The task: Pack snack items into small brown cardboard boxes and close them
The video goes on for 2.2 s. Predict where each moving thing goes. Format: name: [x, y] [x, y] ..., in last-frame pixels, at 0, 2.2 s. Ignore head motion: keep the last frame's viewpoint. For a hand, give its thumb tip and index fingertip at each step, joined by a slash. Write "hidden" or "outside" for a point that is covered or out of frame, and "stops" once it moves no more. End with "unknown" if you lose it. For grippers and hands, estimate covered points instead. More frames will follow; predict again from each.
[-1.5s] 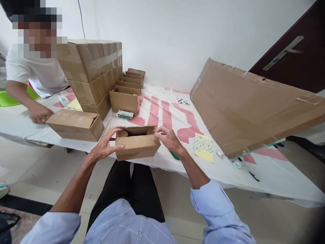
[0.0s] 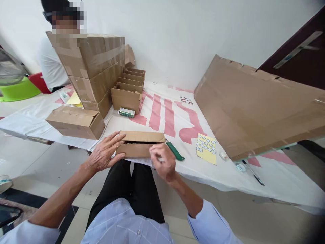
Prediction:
right hand: [152, 152]/[150, 156] [225, 157]/[230, 154]

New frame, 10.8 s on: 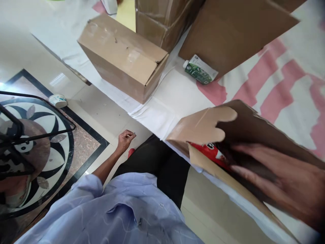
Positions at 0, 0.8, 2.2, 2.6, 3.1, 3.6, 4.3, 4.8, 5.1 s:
open brown cardboard box: [239, 159] [224, 164] [224, 164] [224, 164] [224, 164] [224, 164] [224, 164] [228, 167] [229, 170]
small blue-edged white sticker: [134, 134] outside outside outside outside [319, 219] [315, 208] [320, 214] outside
left hand: [137, 133]/[135, 135] outside outside [204, 243]/[194, 226] [199, 235]/[191, 219] [200, 231]/[191, 216] [190, 211]/[186, 210] [221, 168]/[215, 136] [207, 172]/[212, 135]
right hand: [239, 165]/[227, 145] outside outside outside/[312, 219] [315, 211]/[300, 203] [317, 214]/[296, 207] [308, 206]/[299, 201] [299, 201]/[306, 200] [312, 211]/[310, 204]

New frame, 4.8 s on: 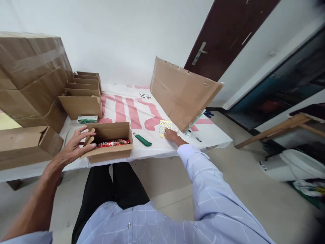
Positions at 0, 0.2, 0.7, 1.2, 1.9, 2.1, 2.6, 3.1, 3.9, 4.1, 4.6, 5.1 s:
open brown cardboard box: [108, 142] [110, 143] [112, 142] [114, 143] [113, 143] [114, 139] [116, 133] [114, 122] [120, 120] stops
red snack packet: [113, 143] [113, 143] [113, 143] [111, 144] [111, 131] [112, 126] [119, 111] [124, 119] [110, 143] [107, 148] [104, 151] [103, 144]
left hand: [96, 143]/[96, 136] [96, 150]/[95, 137] [100, 154]/[98, 137] [104, 156]/[100, 138] [103, 160]/[95, 133] [105, 155]/[95, 129] [109, 145]/[99, 122] [113, 129]/[103, 111] [93, 133]/[89, 143] [92, 136]/[87, 146] [84, 135]/[78, 146] [93, 147]/[96, 142]
right hand: [163, 134]/[165, 132] [166, 134]/[166, 133] [148, 121]/[146, 120] [121, 143]/[119, 142] [122, 128]/[122, 130] [125, 125]/[125, 127] [131, 114]/[130, 114] [132, 120]/[134, 122] [119, 137]/[121, 142] [115, 143]/[117, 145] [112, 144]/[112, 150] [113, 140]/[113, 146]

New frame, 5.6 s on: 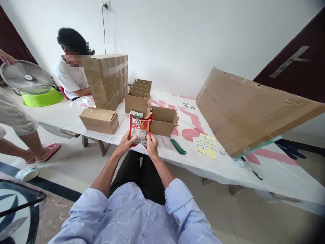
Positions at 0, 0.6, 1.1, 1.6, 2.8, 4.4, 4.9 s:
open brown cardboard box: [164, 121] [164, 121] [164, 121] [161, 122] [148, 123] hidden hidden
red snack packet: [140, 129] [137, 137] [139, 124] [125, 140] [130, 129] [139, 138] [138, 122]
left hand: [138, 136]/[136, 131] [137, 145]/[135, 137] [138, 134]/[135, 124] [124, 150]/[120, 140] [128, 140]/[125, 133] [125, 143]/[130, 139] [129, 122]/[132, 119]
right hand: [147, 132]/[145, 137] [144, 137]/[145, 144] [148, 126]/[144, 131] [168, 125]/[169, 118] [156, 135]/[163, 122] unknown

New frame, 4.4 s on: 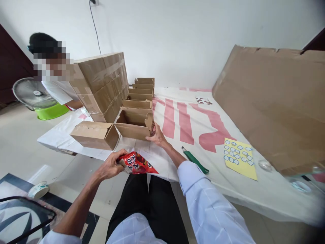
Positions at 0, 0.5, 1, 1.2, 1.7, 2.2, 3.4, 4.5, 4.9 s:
red snack packet: [137, 163] [138, 135] [135, 135] [134, 132] [136, 122] [136, 116] [133, 118] stops
taped brown cardboard box: [95, 135] [95, 135] [95, 135] [95, 135] [95, 135] [95, 135] [126, 143] [149, 154] [150, 155]
green utility knife: [195, 160] [195, 160] [195, 160] [195, 160] [195, 160] [195, 160] [195, 160] [197, 145] [149, 145]
left hand: [121, 168]/[127, 162] [129, 134]/[132, 129] [141, 141]/[133, 131] [139, 136]/[132, 127] [140, 126]/[133, 117] [141, 120]/[136, 112] [110, 143]/[104, 140] [131, 158]/[127, 149] [132, 159]/[129, 149]

